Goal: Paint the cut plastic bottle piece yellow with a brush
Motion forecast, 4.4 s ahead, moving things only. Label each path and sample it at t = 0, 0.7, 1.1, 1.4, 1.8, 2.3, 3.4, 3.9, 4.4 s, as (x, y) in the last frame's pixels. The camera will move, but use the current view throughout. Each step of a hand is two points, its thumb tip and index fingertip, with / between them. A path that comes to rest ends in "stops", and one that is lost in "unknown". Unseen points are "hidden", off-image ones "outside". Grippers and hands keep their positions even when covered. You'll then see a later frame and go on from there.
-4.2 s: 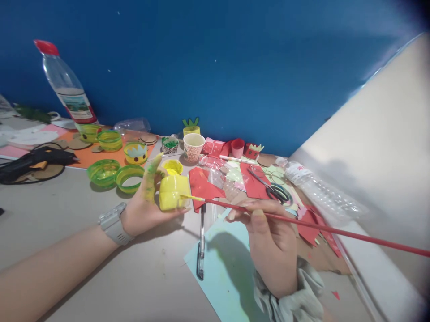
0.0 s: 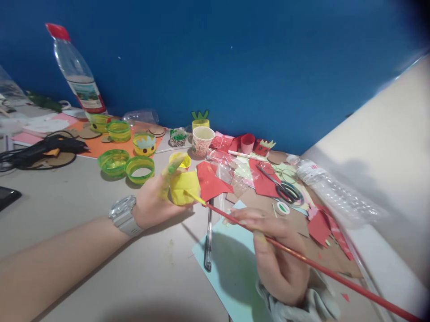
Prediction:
long red paintbrush: (302, 258) (314, 238) (311, 229) (315, 231) (322, 233) (321, 231) (342, 246) (337, 265) (339, 246)
left hand: (192, 201)/(187, 164) (191, 200)/(184, 155) (192, 202)/(182, 156) (191, 200)/(184, 160) (192, 201)/(177, 155) (191, 202)/(173, 153) unknown
right hand: (257, 232)/(245, 224) (262, 220)/(258, 215) (268, 211)/(264, 212) (277, 213)/(270, 213) (274, 211)/(270, 211) (271, 210)/(268, 209) (280, 218)/(268, 216) (281, 239)/(264, 235) (274, 218)/(261, 212)

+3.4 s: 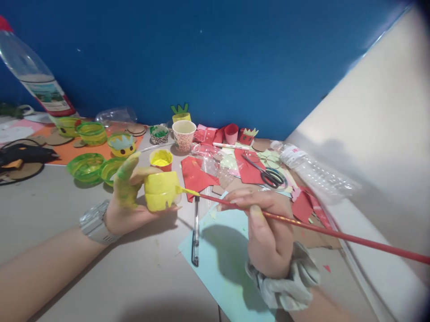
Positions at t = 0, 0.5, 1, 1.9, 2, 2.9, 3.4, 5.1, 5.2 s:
long red paintbrush: (305, 225) (297, 246) (304, 226) (292, 231) (293, 231) (296, 226) (290, 237) (289, 212) (288, 213)
right hand: (252, 205)/(238, 205) (249, 226)/(229, 226) (247, 206)/(233, 201) (247, 212)/(231, 209) (248, 210)/(232, 207) (242, 207)/(229, 204) (248, 215)/(234, 214) (260, 201)/(253, 200) (260, 203)/(253, 202)

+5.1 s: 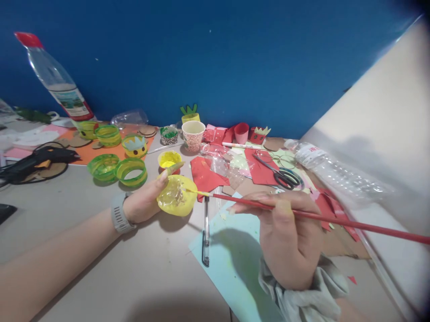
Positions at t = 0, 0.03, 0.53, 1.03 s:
long red paintbrush: (309, 215) (308, 215) (300, 241) hidden
left hand: (170, 171)/(187, 176) (170, 172)/(187, 175) (168, 170)/(186, 170) (169, 173)/(188, 165)
right hand: (276, 202)/(268, 201) (275, 204)/(268, 203) (263, 228)/(252, 226) unknown

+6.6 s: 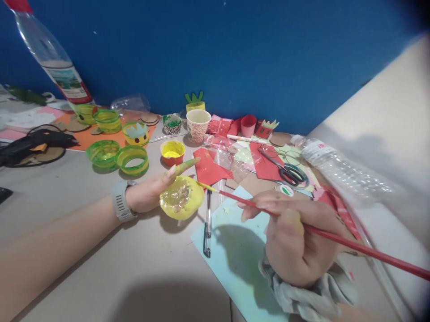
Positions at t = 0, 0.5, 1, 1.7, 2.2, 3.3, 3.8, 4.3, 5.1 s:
long red paintbrush: hidden (322, 229) (330, 242) (322, 224) (316, 243) hidden (287, 267) (321, 189) (220, 275)
left hand: (178, 164)/(198, 161) (179, 167)/(198, 164) (179, 168)/(201, 164) (178, 172)/(201, 168) (178, 166)/(198, 163) (181, 174)/(200, 166) (179, 167)/(195, 162) (175, 165)/(197, 163) (162, 153)/(193, 158)

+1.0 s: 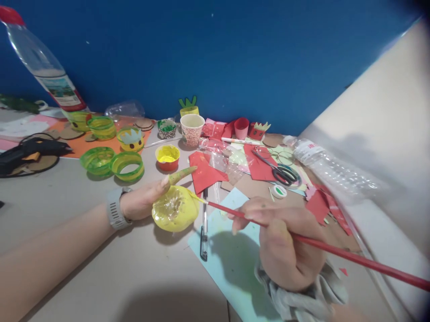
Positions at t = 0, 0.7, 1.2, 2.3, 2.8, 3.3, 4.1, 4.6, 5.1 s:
yellow-painted plastic bottle piece: (175, 208) (177, 206) (176, 205) (177, 210) (176, 204) (176, 205) (170, 197) (165, 203) (168, 202)
long red paintbrush: (310, 241) (304, 223) (298, 243) hidden (269, 266) (305, 190) (208, 277) outside hidden
left hand: (172, 173)/(196, 168) (172, 177)/(195, 172) (171, 172)/(193, 167) (174, 179)/(194, 169) (172, 172)/(190, 166) (168, 170)/(191, 167) (156, 158)/(188, 162) (157, 163)/(192, 164) (156, 162)/(192, 167)
right hand: (273, 219)/(258, 217) (276, 210)/(265, 215) (273, 230)/(268, 223) unknown

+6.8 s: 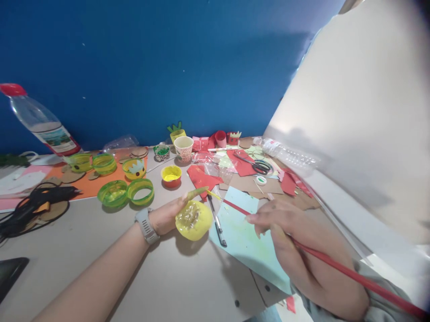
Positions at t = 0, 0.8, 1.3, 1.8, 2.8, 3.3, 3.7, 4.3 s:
yellow-painted plastic bottle piece: (193, 220) (193, 222) (189, 235) (186, 237) (185, 232) (185, 229) (186, 229) (193, 201)
long red paintbrush: (316, 253) (287, 279) (237, 185) (233, 171) (199, 91) (181, 116) (184, 108) (276, 51)
left hand: (187, 192)/(208, 191) (185, 196)/(209, 188) (181, 205)/(216, 206) (178, 210)/(215, 206) (176, 218)/(211, 203) (173, 217)/(211, 205) (175, 216)/(210, 203) (207, 222)/(179, 174)
right hand: (269, 228)/(250, 228) (261, 265)/(252, 278) (225, 184)/(231, 199) (225, 164)/(231, 178) (169, 127)/(177, 139) (167, 149)/(172, 157) (166, 148)/(172, 157) (245, 69)/(257, 90)

